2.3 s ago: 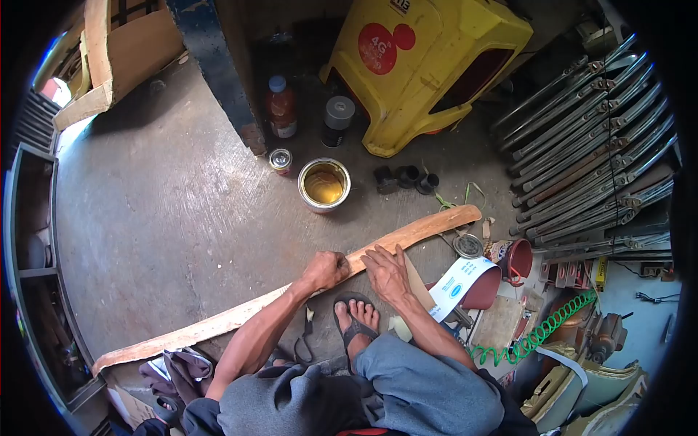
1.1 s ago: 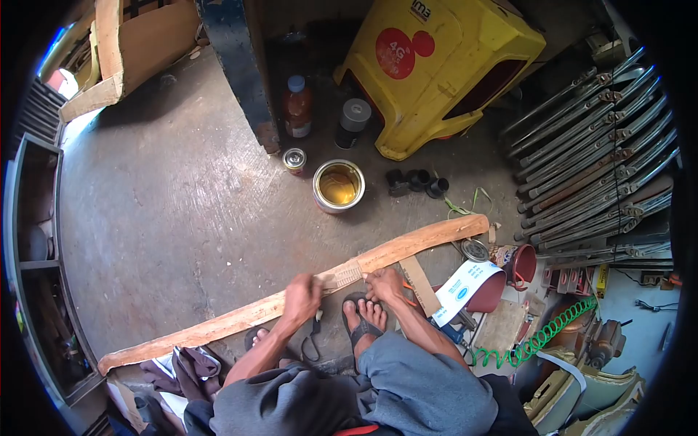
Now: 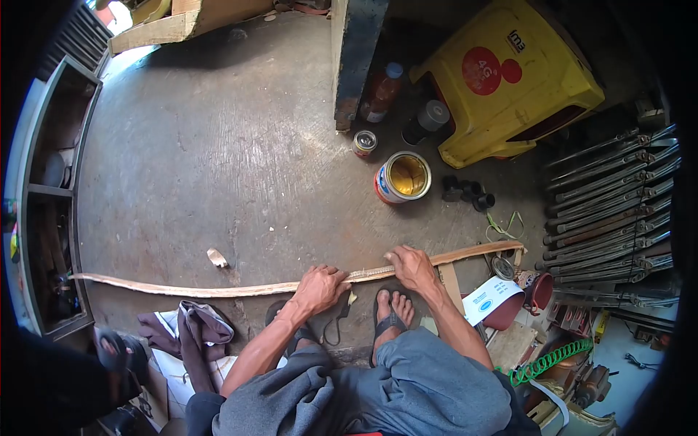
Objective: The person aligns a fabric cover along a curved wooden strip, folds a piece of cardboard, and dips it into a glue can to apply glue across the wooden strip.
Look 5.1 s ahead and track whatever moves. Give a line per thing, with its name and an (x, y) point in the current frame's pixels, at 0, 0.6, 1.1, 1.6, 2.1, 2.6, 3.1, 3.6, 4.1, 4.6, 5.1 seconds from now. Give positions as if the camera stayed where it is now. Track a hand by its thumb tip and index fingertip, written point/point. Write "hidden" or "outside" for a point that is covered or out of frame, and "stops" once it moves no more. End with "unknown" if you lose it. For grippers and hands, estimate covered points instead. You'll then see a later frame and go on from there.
left hand: (349, 286)/(345, 274) (347, 298)/(345, 282) stops
right hand: (391, 257)/(391, 255) (363, 283)/(361, 278) (359, 279)/(361, 277) (369, 272)/(372, 271) (368, 285)/(370, 282) (392, 269)/(395, 265) (373, 288)/(374, 283) (408, 271)/(409, 270) (394, 278)/(396, 275) (386, 287)/(387, 283) (385, 283)/(386, 279)

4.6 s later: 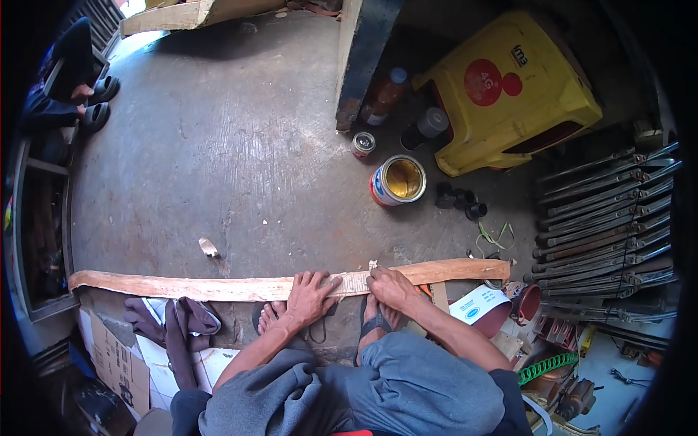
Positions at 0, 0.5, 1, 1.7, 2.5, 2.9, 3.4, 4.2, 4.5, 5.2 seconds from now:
right hand: (375, 288)/(376, 284) (374, 284)/(375, 280) (379, 281)/(380, 277) (377, 279)/(377, 276) (411, 264)/(412, 264) (380, 276)/(381, 273) (392, 276)/(392, 273) (393, 276)/(393, 275) (387, 281)/(387, 277) (394, 271)/(397, 270)

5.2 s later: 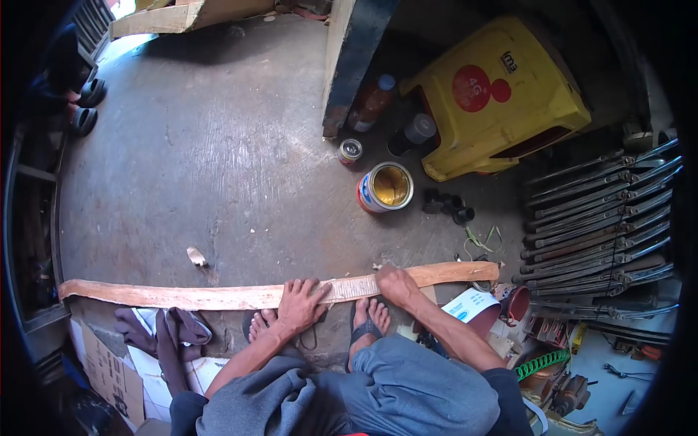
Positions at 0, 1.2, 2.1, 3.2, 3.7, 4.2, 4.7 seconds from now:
long curved wooden strip: (278, 295) (281, 270) (258, 272) (283, 267) stops
brown fabric cover with white lining: (166, 336) (166, 336) (166, 336) (155, 342) (209, 326) (193, 298) (223, 278)
left hand: (326, 305)/(328, 285) (331, 286)/(335, 261) (317, 281)/(314, 271) (180, 313)/(157, 305) (235, 361)/(228, 348) (83, 303)/(77, 300) (57, 306)/(55, 295)
right hand: (382, 277)/(385, 275) (437, 303)/(443, 295) (367, 281)/(363, 252) (383, 275)/(384, 266) (288, 334)/(253, 310) (433, 229)/(418, 226) (422, 263)/(423, 262)

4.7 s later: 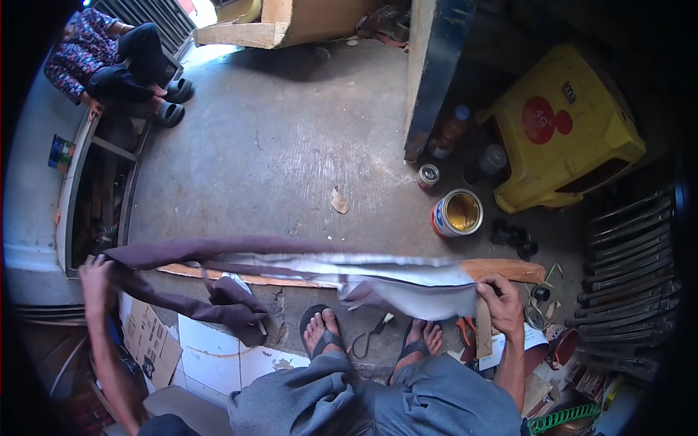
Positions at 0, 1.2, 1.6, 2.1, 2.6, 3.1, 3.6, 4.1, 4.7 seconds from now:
long curved wooden strip: (316, 282) (316, 282) (316, 282) (316, 282) (316, 282) (404, 270) (421, 257) (392, 259) (386, 258)
brown fabric cover with white lining: (300, 267) (348, 279) (319, 285) (317, 318) (345, 307) (356, 307) (325, 300) (345, 307) (326, 307)
left hand: (120, 261)/(122, 252) (227, 287)/(216, 280) (128, 256)/(130, 249) (55, 284)/(48, 279) (291, 303)/(290, 286) (346, 297)/(345, 293) (381, 301)/(378, 281) (412, 357)/(434, 349) (427, 303)/(427, 292)
right hand: (480, 286)/(482, 286) (574, 263)/(572, 267) (553, 278)/(552, 279) (537, 296)/(539, 291) (491, 285)/(496, 269) (502, 267)/(504, 262) (519, 275)/(532, 260) (523, 275)/(537, 265) (525, 275)/(539, 267)

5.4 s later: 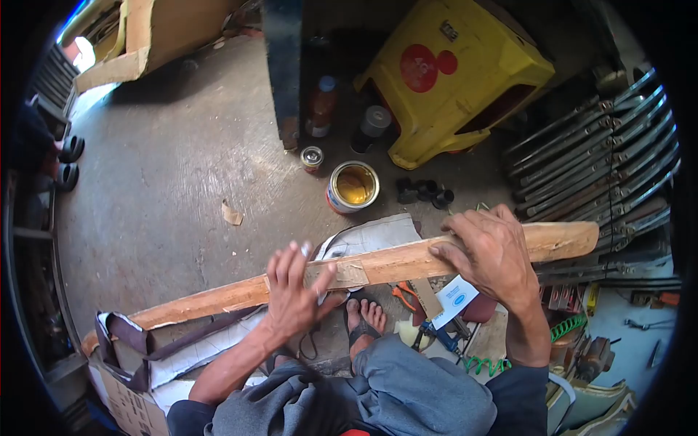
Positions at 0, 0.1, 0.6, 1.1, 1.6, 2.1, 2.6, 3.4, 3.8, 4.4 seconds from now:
long curved wooden strip: (262, 289) (266, 279) (278, 281) (319, 300) (309, 291) (315, 286) (308, 269) (315, 263) (316, 262) (239, 294)
brown fabric cover with white lining: (234, 332) (234, 332) (310, 300) (349, 263) (376, 249) (377, 282) (448, 189) (372, 256) (360, 267) (210, 329)
bunch of black plastic caps: (424, 193) (424, 193) (424, 193) (424, 193) (463, 194) (510, 225) (510, 225) (510, 225) (510, 225) hidden
left hand: (335, 287)/(336, 261) (321, 279)/(330, 233) (328, 293)/(321, 233) (347, 313)/(350, 271) (339, 299)/(339, 259) (342, 293)/(342, 259) (337, 273)/(333, 238) (339, 272)/(334, 240) (334, 270)/(330, 240) (283, 286)/(270, 262)
right hand: (440, 246)/(455, 232) (446, 245)/(456, 229) (422, 234)/(423, 229) (464, 211)/(480, 194) (444, 200)/(458, 185) (487, 238)/(490, 228) (484, 205)/(494, 196) (448, 225)/(457, 228) (466, 249)/(471, 248) (412, 236)/(399, 211)

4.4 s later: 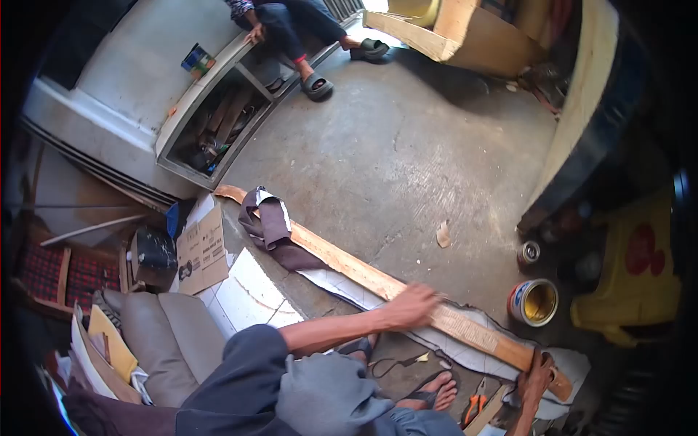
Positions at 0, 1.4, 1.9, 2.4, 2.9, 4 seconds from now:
long curved wooden strip: (398, 292) (388, 275) (390, 280) (389, 277) (384, 275) (362, 250)
brown fabric cover with white lining: (349, 288) (344, 271) (344, 275) (334, 271) (342, 278) (362, 287)
left hand: (429, 319)/(440, 295) (227, 200)/(229, 203) (254, 230)/(244, 232) (218, 180)/(211, 174) (306, 268)/(306, 269) (322, 260)/(311, 236)
right hand: (526, 375)/(540, 349) (482, 362)/(499, 335) (476, 364)/(495, 337) (479, 365)/(497, 337) (469, 365)/(482, 330) (536, 410)/(540, 372)

